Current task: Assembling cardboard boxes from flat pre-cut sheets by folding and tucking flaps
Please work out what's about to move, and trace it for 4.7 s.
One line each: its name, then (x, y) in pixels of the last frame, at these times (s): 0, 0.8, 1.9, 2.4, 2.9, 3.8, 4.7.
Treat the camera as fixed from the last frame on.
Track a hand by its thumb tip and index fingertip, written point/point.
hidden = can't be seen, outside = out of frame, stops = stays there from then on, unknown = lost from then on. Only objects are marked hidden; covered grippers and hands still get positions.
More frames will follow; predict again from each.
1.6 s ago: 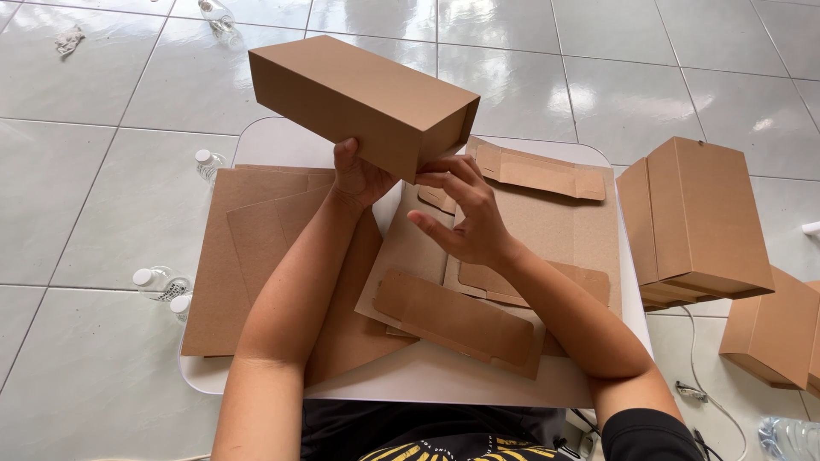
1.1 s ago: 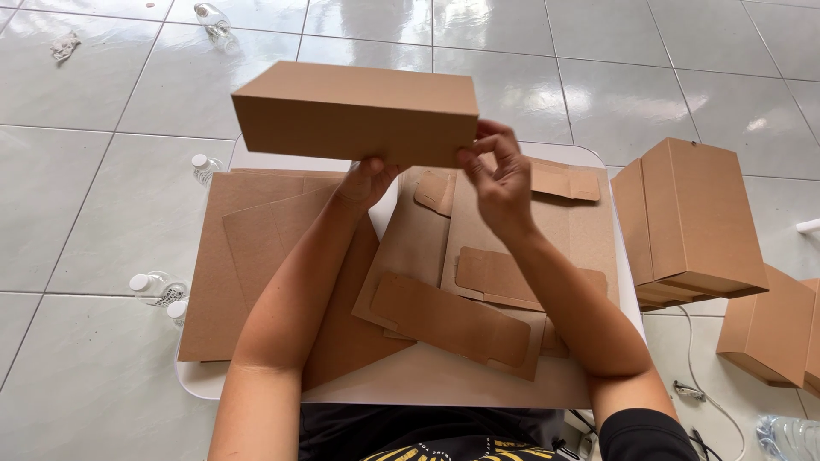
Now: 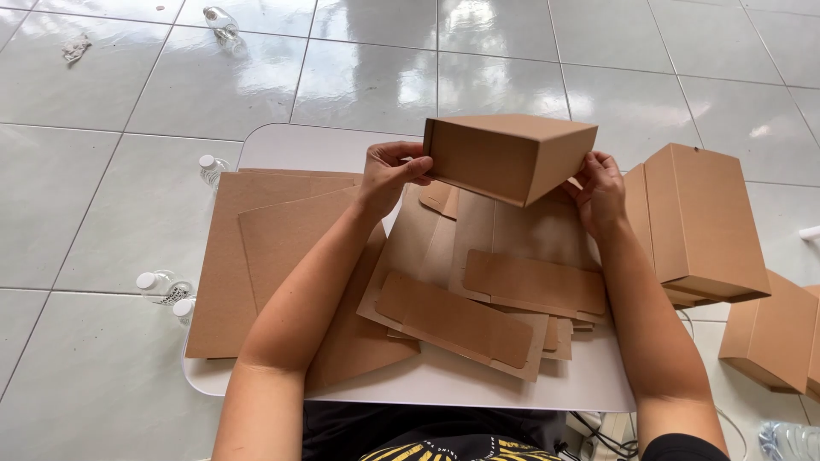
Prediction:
assembled brown cardboard box: (510, 154) (506, 156) (517, 135) (489, 157) (470, 155) (465, 153) (522, 151)
left hand: (432, 160)/(432, 147) (416, 151)/(421, 140) (413, 144)/(419, 134) (384, 123)/(396, 129) (370, 126)/(384, 135) (367, 122)/(384, 133) (431, 176)/(432, 160)
right hand: (592, 153)/(589, 153) (585, 162)/(583, 160) (595, 175)/(613, 173) (504, 238)/(531, 225) (481, 264)/(496, 241) (525, 240)/(552, 177) (607, 167)/(598, 156)

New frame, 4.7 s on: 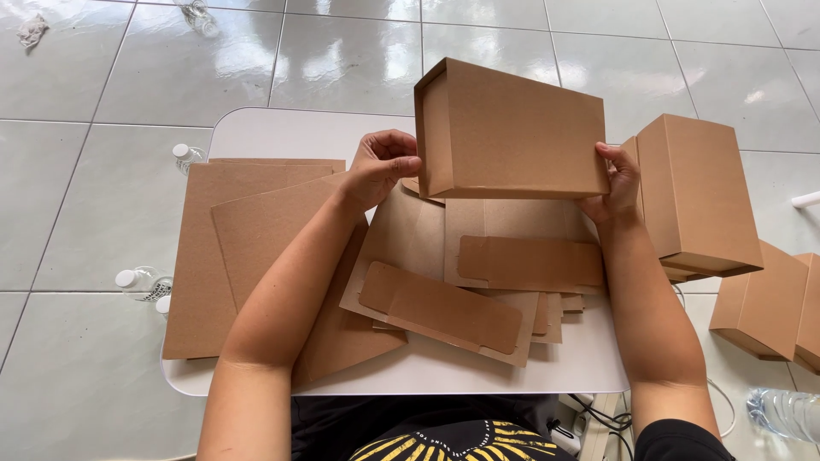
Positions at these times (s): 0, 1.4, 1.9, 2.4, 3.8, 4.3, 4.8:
assembled brown cardboard box: (510, 132) (751, 138) (772, 162) (761, 174) stops
pre-cut box blank with side flaps: (525, 223) (525, 223) (525, 223) (525, 223) (573, 199) (521, 215) (513, 218)
stack of pre-cut box blanks with flaps: (420, 260) (420, 260) (420, 260) (420, 260) (467, 241) (430, 212) (429, 220)
flat creased brown cardboard sheet: (288, 262) (288, 262) (288, 262) (288, 262) (336, 247) (337, 252) (332, 259)
left hand: (416, 162)/(415, 144) (723, 271)/(707, 188) (732, 280)/(721, 200) (727, 280)/(725, 203) (425, 322)/(455, 216) (442, 314)/(429, 203) (416, 311)/(410, 220)
right hand: (600, 146)/(590, 134) (819, 209)/(810, 200) outside/(814, 229) (812, 234)/(799, 242) (637, 218)/(664, 190) (591, 224)/(612, 193) (564, 232)/(593, 210)

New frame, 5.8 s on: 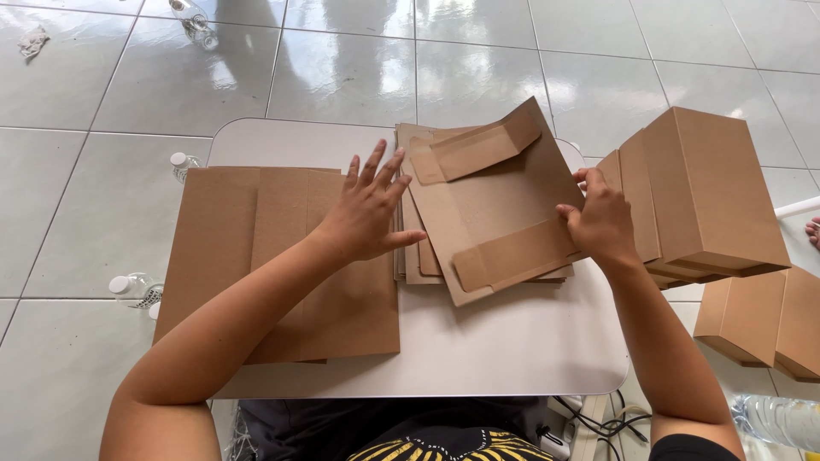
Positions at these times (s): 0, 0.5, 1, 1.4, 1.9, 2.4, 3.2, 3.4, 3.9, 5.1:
pre-cut box blank with side flaps: (493, 205) (494, 208) (475, 185) (465, 175) (468, 173) (468, 174) (469, 169) (471, 155) (526, 117) (505, 157)
left hand: (432, 238)/(410, 180) (424, 293)/(431, 213) (429, 211)/(401, 226) (407, 201)/(435, 182) (435, 222)/(447, 202) (432, 218)/(445, 201) (409, 220)/(405, 194) (411, 197)/(398, 166) (433, 221)/(404, 165) (403, 200)/(406, 159)
right hand: (563, 205)/(579, 176) (506, 147)/(512, 110) (523, 250)/(526, 222) (513, 208)/(525, 185) (437, 272)/(435, 207) (472, 245)/(501, 193) (538, 222)/(544, 168) (542, 193)/(550, 195) (538, 212)/(533, 206) (566, 192)/(553, 188)

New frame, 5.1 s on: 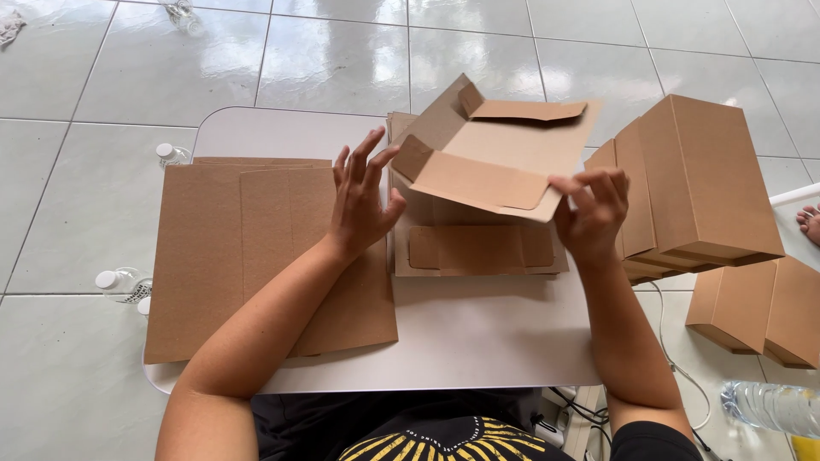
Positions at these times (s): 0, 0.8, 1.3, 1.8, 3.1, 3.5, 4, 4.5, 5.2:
pre-cut box blank with side flaps: (500, 147) (464, 162) (466, 179) (465, 178) (456, 166) (466, 168) (467, 181) stops
left hand: (396, 192)/(399, 149) (416, 199)/(412, 202) (406, 200)/(405, 157) (442, 229)/(455, 222) (406, 223)/(396, 200) (429, 251)/(424, 182) (410, 228)/(406, 175) (398, 238)/(413, 206) (408, 232)/(412, 197)
right hand: (562, 182)/(549, 178) (534, 212)/(532, 214) (516, 213)/(528, 189) (472, 233)/(483, 191) (486, 231)/(491, 176) (532, 197)/(520, 208) (550, 186)/(533, 183) (509, 257)/(508, 235) (514, 223)/(495, 199)

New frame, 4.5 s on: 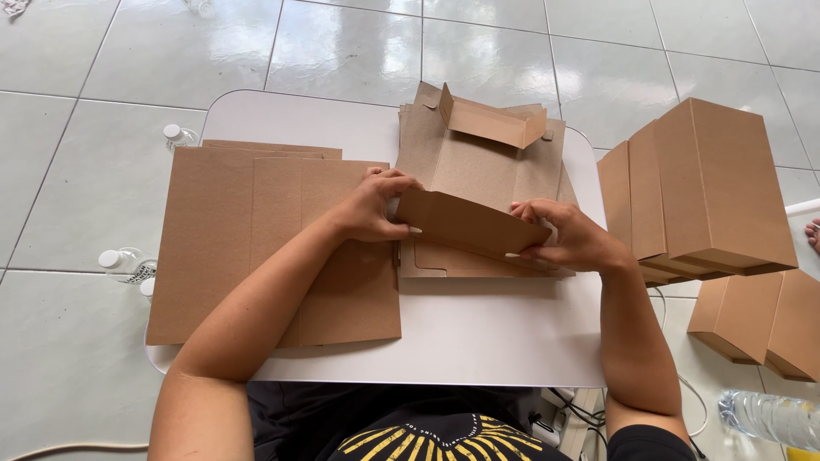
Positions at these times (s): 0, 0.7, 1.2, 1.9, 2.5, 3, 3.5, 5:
pre-cut box blank with side flaps: (479, 177) (474, 177) (488, 228) (467, 231) (458, 230) (463, 236) (462, 237) (455, 153)
left hand: (407, 232)/(424, 201) (417, 227)/(423, 192) (431, 209)/(440, 180) (426, 147)/(412, 127) (423, 145)/(395, 129) (422, 161)/(425, 141) (388, 125)/(384, 126) (460, 219)/(447, 209)
right hand: (519, 257)/(519, 235) (525, 222)/(507, 197) (542, 198)/(539, 175) (498, 152)/(509, 149) (511, 159)/(499, 139) (535, 180)/(501, 130) (519, 157)/(542, 138) (482, 252)/(470, 222)

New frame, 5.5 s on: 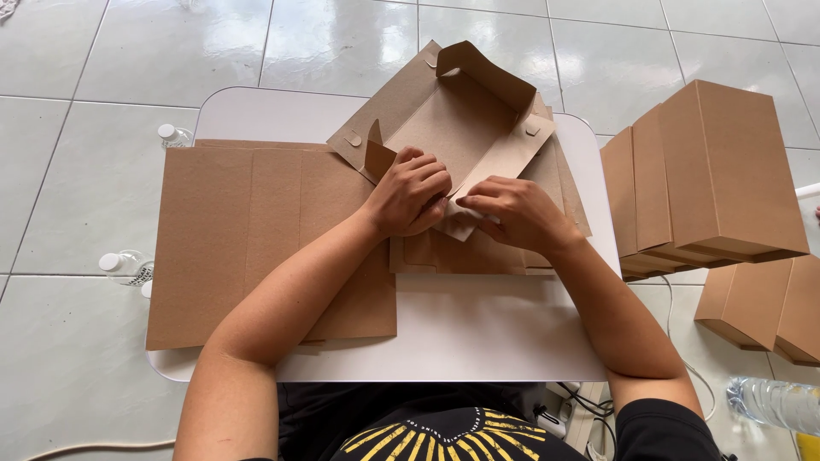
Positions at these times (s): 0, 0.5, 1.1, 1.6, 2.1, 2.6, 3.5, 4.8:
right hand: (479, 217)/(464, 207) (469, 211)/(462, 200) (468, 207)/(462, 195) (472, 207)/(463, 194) (470, 201)/(459, 190) (473, 202)/(458, 187) stops

